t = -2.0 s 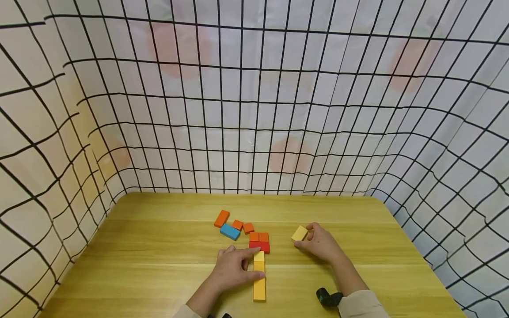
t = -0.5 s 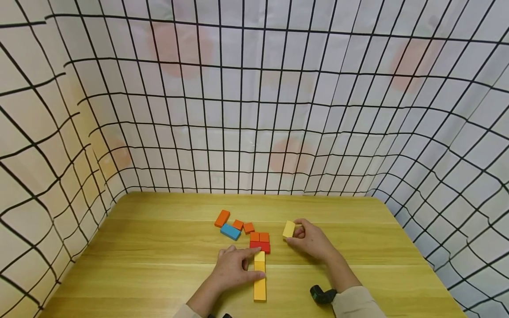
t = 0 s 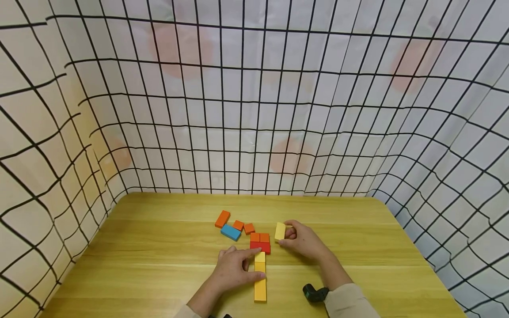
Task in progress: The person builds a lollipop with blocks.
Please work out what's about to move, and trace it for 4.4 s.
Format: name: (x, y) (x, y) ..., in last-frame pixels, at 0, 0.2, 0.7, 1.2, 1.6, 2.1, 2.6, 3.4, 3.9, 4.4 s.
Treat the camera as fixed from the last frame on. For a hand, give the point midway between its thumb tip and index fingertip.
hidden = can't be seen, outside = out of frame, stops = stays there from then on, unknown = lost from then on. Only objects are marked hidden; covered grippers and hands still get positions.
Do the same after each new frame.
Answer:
left hand: (268, 261) (268, 261) (267, 260) (267, 260) (267, 260) (267, 260) (268, 260) (260, 248) (235, 233) (233, 234)

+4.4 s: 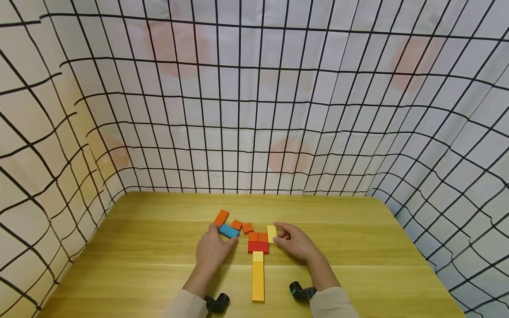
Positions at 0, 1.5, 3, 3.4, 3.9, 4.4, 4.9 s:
blue rectangular block: (229, 231) (243, 243) (245, 234) (245, 234) stops
left hand: (232, 234) (245, 242) (246, 231) (246, 231) (246, 231) (247, 228) (251, 220)

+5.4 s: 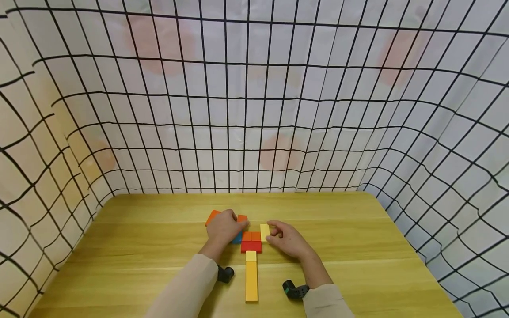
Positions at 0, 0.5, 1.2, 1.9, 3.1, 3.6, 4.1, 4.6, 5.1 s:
small orange square block: (243, 218) (244, 216) (253, 225) stops
left hand: (246, 223) (247, 219) (256, 224) (258, 225) (257, 223) (237, 213) (231, 219) stops

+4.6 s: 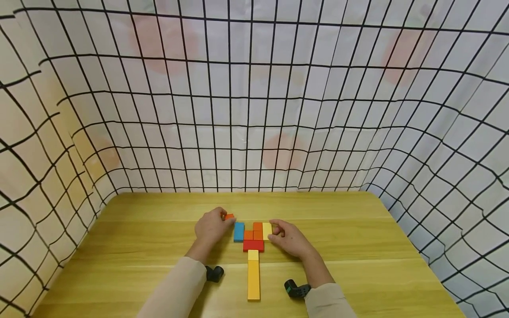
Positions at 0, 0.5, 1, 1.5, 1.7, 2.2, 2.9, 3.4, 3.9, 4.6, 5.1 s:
small orange square block: (230, 216) (227, 219) (227, 220) (227, 221) (228, 219) (237, 217) (249, 221) (248, 225) stops
left hand: (234, 217) (232, 218) (230, 220) (228, 221) (230, 220) (240, 217) (252, 221) (252, 223) (250, 221) (241, 225) (242, 224)

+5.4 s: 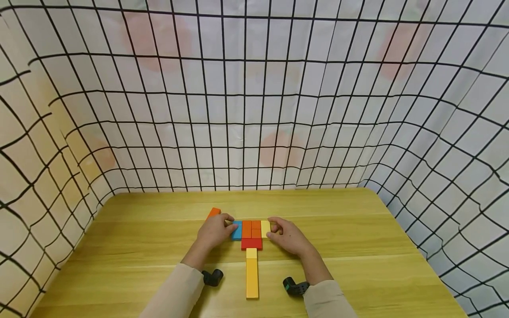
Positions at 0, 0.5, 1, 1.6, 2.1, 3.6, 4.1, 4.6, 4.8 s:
orange rectangular block: (214, 212) (214, 212) (212, 216) (222, 214) (235, 214) (247, 213) (251, 216) stops
left hand: (240, 223) (228, 216) (213, 223) (221, 219) (234, 217) (242, 211) (247, 214) stops

